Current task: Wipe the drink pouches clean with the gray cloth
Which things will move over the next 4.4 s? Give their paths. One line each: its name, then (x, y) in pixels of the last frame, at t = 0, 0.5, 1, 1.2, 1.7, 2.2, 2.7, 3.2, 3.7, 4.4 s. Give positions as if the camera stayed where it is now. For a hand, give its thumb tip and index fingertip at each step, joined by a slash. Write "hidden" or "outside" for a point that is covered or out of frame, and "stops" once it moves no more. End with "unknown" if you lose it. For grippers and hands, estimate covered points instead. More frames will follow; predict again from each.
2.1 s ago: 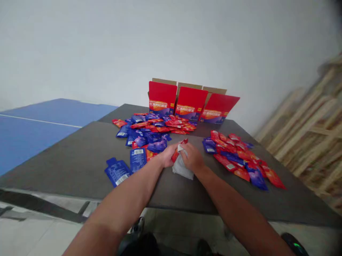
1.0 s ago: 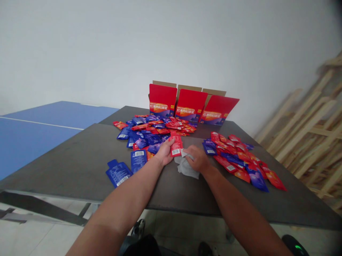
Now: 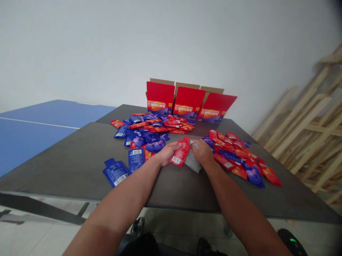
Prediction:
gray cloth: (193, 161) (186, 168) (186, 164) (186, 162) (187, 159) (180, 169) (181, 165) (184, 162) (185, 161) (180, 163)
red drink pouch: (181, 152) (176, 145) (178, 151) (177, 153) (174, 148) (175, 148) (176, 154) (177, 155) (172, 147) (180, 145)
left hand: (183, 145)/(185, 146) (174, 138)/(181, 140) (180, 141)/(187, 147) (182, 143)/(186, 148) (176, 139)/(182, 143) (177, 139)/(182, 147) (183, 142)/(189, 149) (184, 148)/(189, 150) (174, 143)/(180, 140) (174, 137)/(182, 138)
right hand: (193, 145)/(190, 142) (180, 158)/(175, 158) (183, 149)/(180, 147) (185, 146)/(184, 143) (187, 144)/(186, 142) (173, 157)/(169, 154) (180, 147)/(178, 144) (187, 142)/(187, 140) (189, 144)/(189, 142) (183, 150)/(178, 142)

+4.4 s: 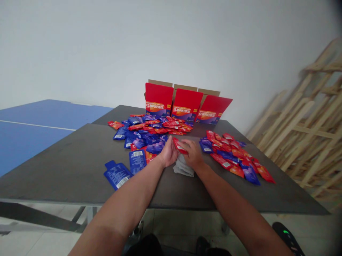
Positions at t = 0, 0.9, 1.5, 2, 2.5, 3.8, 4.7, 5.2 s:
gray cloth: (183, 166) (183, 166) (183, 166) (183, 166) (183, 166) (186, 161) (186, 161) (190, 153)
red drink pouch: (180, 146) (228, 141) hidden hidden hidden hidden hidden hidden
blue drink pouch: (156, 148) (156, 148) (156, 148) (154, 148) (166, 138) (171, 140) (180, 148) (180, 147)
left hand: (174, 138)/(182, 139) (179, 140)/(184, 141) (188, 154)/(190, 148) unknown
right hand: (183, 151)/(178, 143) (229, 146)/(226, 142) (175, 140)/(174, 139) (168, 153)/(169, 148) (169, 140)/(165, 135) (182, 149)/(184, 142) (183, 148)/(180, 144) (194, 141)/(193, 137)

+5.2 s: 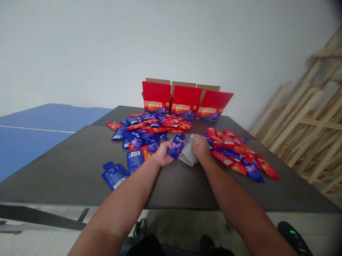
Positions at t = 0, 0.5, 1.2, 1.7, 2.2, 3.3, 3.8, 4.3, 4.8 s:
gray cloth: (189, 152) (176, 166) (186, 155) (175, 165) (178, 161) (179, 159) (182, 161) (186, 156) (179, 167)
blue drink pouch: (177, 146) (175, 141) (178, 149) (175, 141) (175, 150) (170, 139) (176, 143) (179, 148) (171, 142)
left hand: (173, 149)/(181, 138) (174, 137)/(181, 143) (180, 141)/(183, 148) (174, 139)/(177, 147) (180, 141)/(185, 146) (172, 136)/(170, 133) (178, 140)/(180, 138) (183, 148)/(186, 140) (170, 135)/(179, 140)
right hand: (193, 139)/(192, 135) (175, 154)/(169, 150) (190, 139)/(189, 137) (173, 156)/(168, 153) (181, 145)/(179, 141) (184, 144)/(182, 141) (182, 149)/(178, 145) (190, 140)/(188, 136) (175, 156)/(170, 153)

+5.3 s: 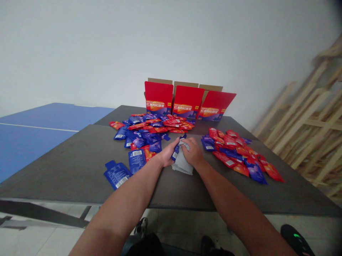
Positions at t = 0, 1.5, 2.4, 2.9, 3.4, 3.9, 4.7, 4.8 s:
blue drink pouch: (178, 148) (176, 151) (170, 141) (177, 147) (201, 138) hidden hidden hidden
left hand: (180, 139)/(188, 146) (182, 140)/(188, 145) (168, 132)/(176, 138) (173, 136)/(182, 138) (175, 137)/(178, 136) (176, 137)/(179, 136) (185, 143)/(187, 141) (186, 146)/(188, 143)
right hand: (183, 145)/(180, 141) (185, 143)/(183, 139) (184, 146)/(185, 141) (177, 151)/(173, 141) (205, 136)/(203, 133) (226, 158)/(221, 149) (216, 151)/(213, 146) (208, 147)/(205, 143)

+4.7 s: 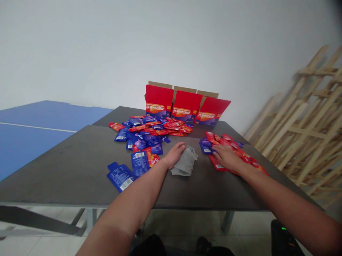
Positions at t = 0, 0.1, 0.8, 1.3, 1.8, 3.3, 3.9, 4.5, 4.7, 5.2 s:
gray cloth: (185, 161) (185, 161) (185, 161) (185, 161) (185, 164) (198, 156) (190, 164) (192, 161) (194, 157) (189, 164)
red drink pouch: hidden hidden hidden (181, 142) (171, 143) (181, 151) (176, 145) (179, 153) (179, 152) (177, 147)
left hand: (185, 146)/(186, 144) (186, 149)/(187, 146) (185, 151)/(189, 146) (175, 138)/(184, 139) (166, 135)/(176, 136) (183, 152)/(186, 142) (176, 140)/(184, 145) (183, 145)/(189, 146) (181, 144)/(186, 146) (180, 142)/(185, 145)
right hand: (214, 153)/(210, 149) (206, 150)/(203, 146) (164, 133)/(162, 133) (186, 148)/(182, 141) (181, 154)/(186, 146) (195, 141)/(194, 139) (176, 156)/(173, 153) (188, 144)/(188, 142) (191, 142)/(190, 142) (177, 156)/(174, 152)

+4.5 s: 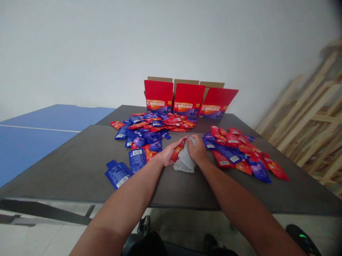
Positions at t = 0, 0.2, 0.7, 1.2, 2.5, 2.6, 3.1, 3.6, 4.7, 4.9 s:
gray cloth: (185, 159) (188, 155) (179, 164) (183, 159) (186, 162) (187, 160) (190, 156) (180, 167) (181, 162) (179, 167)
red drink pouch: (179, 149) (178, 148) (177, 144) (178, 151) (179, 146) (179, 148) (180, 148) (173, 143) (172, 144) (175, 141)
left hand: (183, 141)/(190, 141) (181, 140)/(187, 142) (180, 138)/(186, 141) (185, 143)/(190, 140) (181, 139)/(184, 136) (183, 141)/(186, 137) (180, 141)/(184, 137) (173, 134)/(182, 140) (172, 136)/(178, 140) (177, 138)/(179, 143)
right hand: (189, 139)/(189, 138) (192, 138)/(192, 137) (176, 152)/(173, 149) (190, 139)/(191, 137) (184, 147)/(182, 144) (186, 145)/(184, 142) (193, 140)/(192, 138) (176, 155)/(172, 153) (180, 149)/(178, 146) (175, 156)/(172, 153)

